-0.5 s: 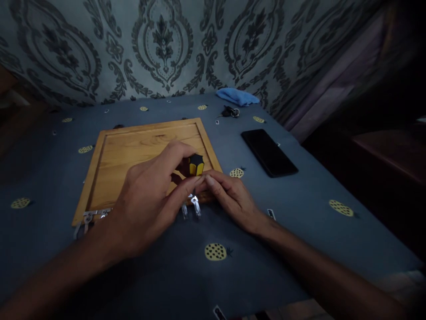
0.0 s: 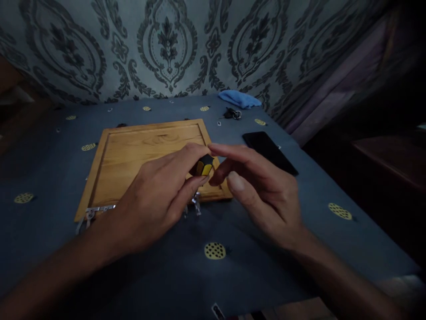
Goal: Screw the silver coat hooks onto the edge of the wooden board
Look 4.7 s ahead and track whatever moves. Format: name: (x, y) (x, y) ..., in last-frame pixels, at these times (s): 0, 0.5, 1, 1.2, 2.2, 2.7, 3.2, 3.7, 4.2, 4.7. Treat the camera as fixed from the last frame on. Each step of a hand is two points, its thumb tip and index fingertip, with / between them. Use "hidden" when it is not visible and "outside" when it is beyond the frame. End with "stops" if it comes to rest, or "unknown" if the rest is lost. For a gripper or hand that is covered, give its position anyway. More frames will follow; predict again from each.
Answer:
yellow and black screwdriver: (205, 168) (212, 174) (216, 175) (209, 170) (225, 174) (220, 178) (221, 185) (224, 179) (223, 181) (220, 179)
left hand: (201, 175)/(218, 166) (200, 197)/(198, 179) (198, 216)/(195, 175) (198, 215)/(196, 175) (198, 215)/(197, 176) stops
right hand: (221, 174)/(201, 150) (210, 175)/(201, 154) (197, 178)/(216, 175) (203, 177)/(197, 157) (212, 170)/(217, 176) (203, 176)/(209, 180) (201, 191)/(206, 188) (211, 179)/(212, 180) (205, 182)/(210, 184) (198, 181)/(207, 183)

